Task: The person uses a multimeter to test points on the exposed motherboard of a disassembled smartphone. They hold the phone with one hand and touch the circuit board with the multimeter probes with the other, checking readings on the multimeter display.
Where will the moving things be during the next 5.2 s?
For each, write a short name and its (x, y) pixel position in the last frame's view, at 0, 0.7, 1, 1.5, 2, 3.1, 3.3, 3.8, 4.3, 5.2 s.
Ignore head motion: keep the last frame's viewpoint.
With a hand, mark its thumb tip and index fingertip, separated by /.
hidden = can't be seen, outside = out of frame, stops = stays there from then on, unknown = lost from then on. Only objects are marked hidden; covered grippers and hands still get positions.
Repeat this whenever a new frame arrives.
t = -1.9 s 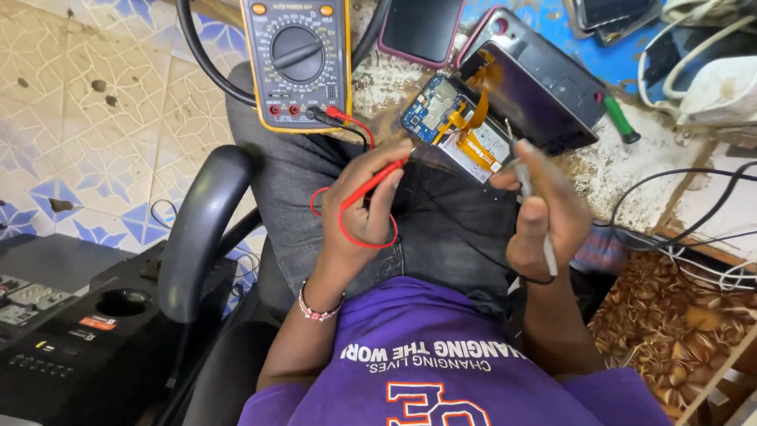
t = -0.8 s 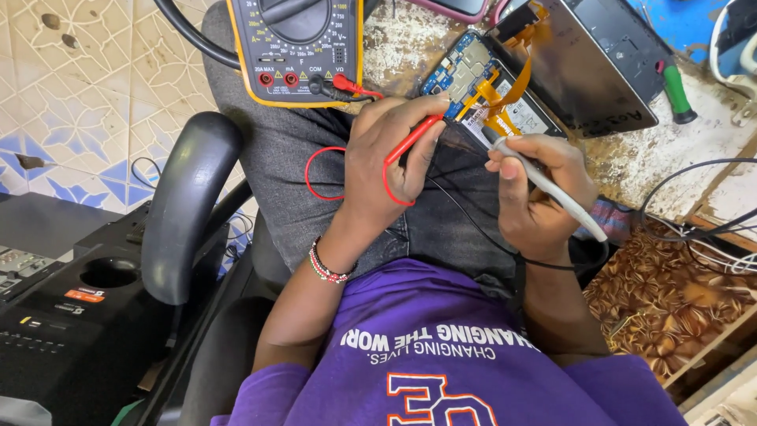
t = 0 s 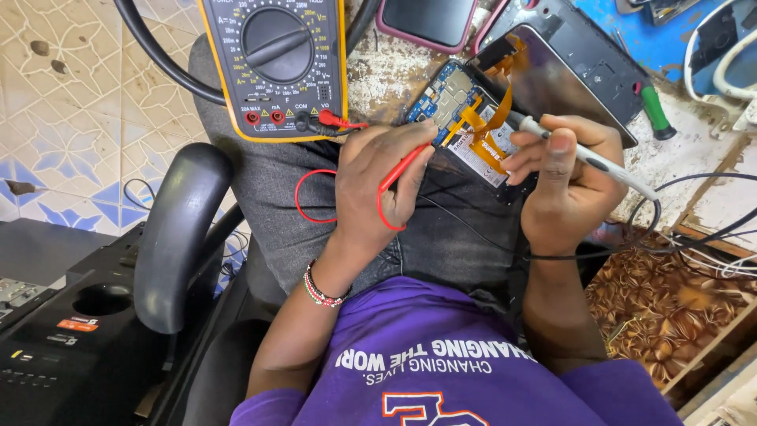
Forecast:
grey multimeter probe: (582, 154) (577, 136) (578, 137) (579, 137) (578, 134) stops
right hand: (565, 133)/(553, 125) (559, 123)/(538, 114) (560, 122)/(537, 114) (563, 125)/(537, 117) (558, 120)/(535, 112) stops

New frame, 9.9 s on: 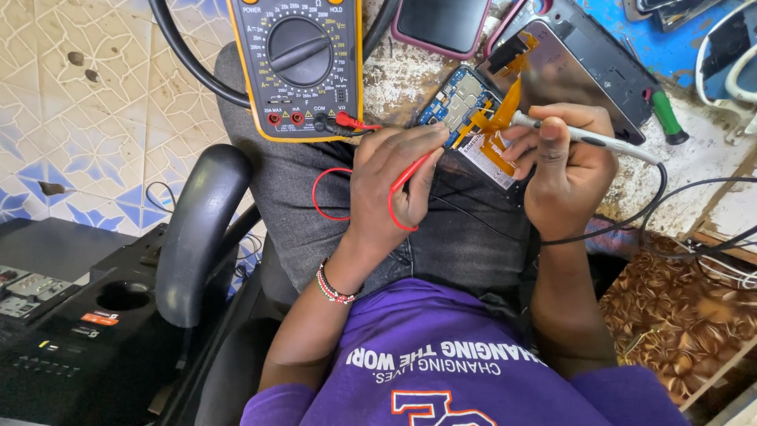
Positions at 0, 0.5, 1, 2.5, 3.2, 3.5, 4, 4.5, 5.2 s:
red multimeter probe: (412, 168) (413, 168) (410, 170) (410, 171) (410, 170) (411, 170) (411, 169) (411, 162) (409, 146)
grey multimeter probe: (577, 135) (589, 135) (588, 133) (581, 132) (581, 132) (581, 131) (591, 139) (588, 202) (545, 194)
left hand: (435, 150)/(445, 138) (435, 149)/(446, 137) (433, 149)/(443, 137) (435, 149)/(445, 136) (435, 149)/(444, 136) (435, 150)/(446, 135) (435, 149)/(446, 134) (438, 147)/(443, 131) (444, 136)/(460, 117)
right hand: (555, 119)/(540, 117) (568, 120)/(546, 114) (570, 117)/(552, 110) (558, 118)/(538, 115) (558, 115)/(541, 113) (558, 115)/(540, 113) (574, 124)/(553, 117) (574, 184)/(583, 168) (505, 190)/(516, 174)

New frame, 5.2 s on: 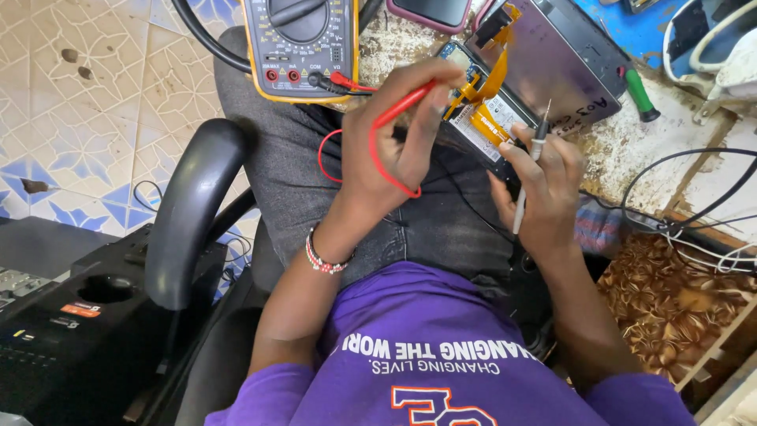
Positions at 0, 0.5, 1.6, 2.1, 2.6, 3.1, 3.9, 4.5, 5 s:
red multimeter probe: (405, 103) (458, 45) (415, 116) (406, 121) (409, 121) (407, 122) (395, 118) (400, 130) (410, 120)
grey multimeter probe: (531, 168) (629, 144) (565, 192) (556, 200) (556, 200) (556, 200) (616, 147) (622, 124) (627, 117)
detached phone screen panel: (548, 67) (554, 69) (500, 132) (496, 138) (500, 137) (503, 137) (533, 110) (542, 79) (546, 69)
left hand: (437, 90)/(452, 77) (507, 33)/(515, 27) (453, 92)/(457, 108) (444, 102)/(447, 104) (445, 106)/(448, 102) (444, 109)/(448, 105) (422, 103)/(428, 64) (421, 116)/(431, 92) (430, 114)/(442, 96)
right hand: (493, 167)/(503, 149) (594, 118)/(641, 89) (537, 166)/(527, 166) (518, 179)/(527, 191) (528, 171)/(529, 192) (525, 172)/(526, 193) (567, 123)/(590, 137) (573, 104)/(594, 105) (593, 94)/(606, 81)

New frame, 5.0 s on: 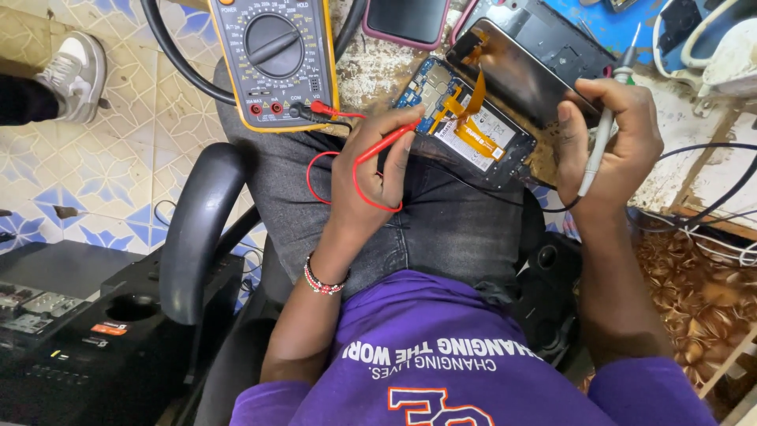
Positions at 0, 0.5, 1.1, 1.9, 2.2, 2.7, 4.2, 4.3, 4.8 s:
red multimeter probe: (388, 140) (388, 137) (393, 131) (393, 127) (395, 132) (391, 132) (399, 70) stops
grey multimeter probe: (606, 122) (606, 127) (595, 180) (565, 180) (566, 187) (552, 183) stops
left hand: (406, 133)/(417, 114) (406, 132)/(417, 115) (408, 133)/(418, 118) (402, 129)/(411, 116) (418, 136)/(425, 120) (412, 130)/(413, 109) (413, 68)/(431, 53) stops
right hand: (569, 101)/(581, 86) (570, 102)/(585, 77) (569, 150)/(583, 124) (508, 165)/(503, 153) (517, 167)/(514, 148) (506, 160)/(510, 148) stops

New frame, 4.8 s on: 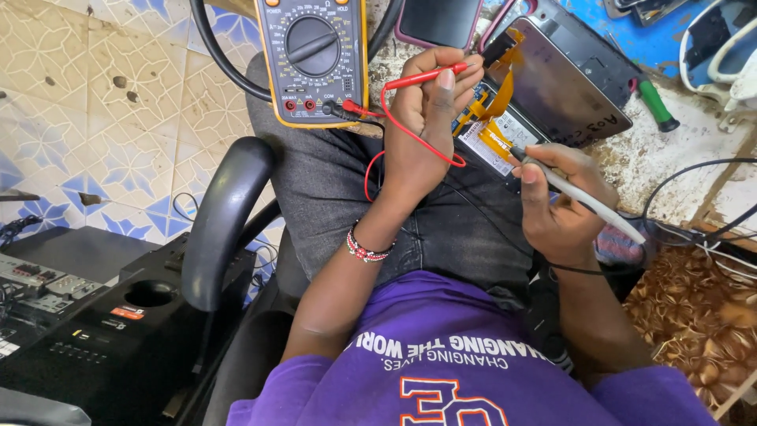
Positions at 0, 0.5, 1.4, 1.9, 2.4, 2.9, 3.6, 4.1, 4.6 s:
red multimeter probe: (428, 76) (428, 76) (433, 77) (433, 83) (410, 216) (417, 245) (388, 204) stops
grey multimeter probe: (575, 193) (574, 192) (579, 194) (588, 207) (516, 273) (401, 279) (392, 220) stops
detached phone screen panel: (558, 83) (558, 83) (558, 83) (558, 83) (558, 83) (558, 83) (554, 69) (518, 91) (510, 109)
left hand: (446, 72)/(462, 61) (446, 75)/(463, 61) (451, 79)/(465, 63) (452, 85)/(467, 67) (436, 209)/(456, 188) (417, 244)/(439, 233) (504, 169)/(507, 193) (513, 169)/(513, 189) (504, 147)/(501, 159)
right hand: (529, 167)/(536, 150) (529, 167)/(533, 150) (534, 169)/(538, 152) (541, 180)/(548, 161) (478, 248)/(477, 231) (448, 268)/(436, 245) (561, 105)/(588, 57) (516, 138)/(520, 121) (530, 161)/(534, 133)

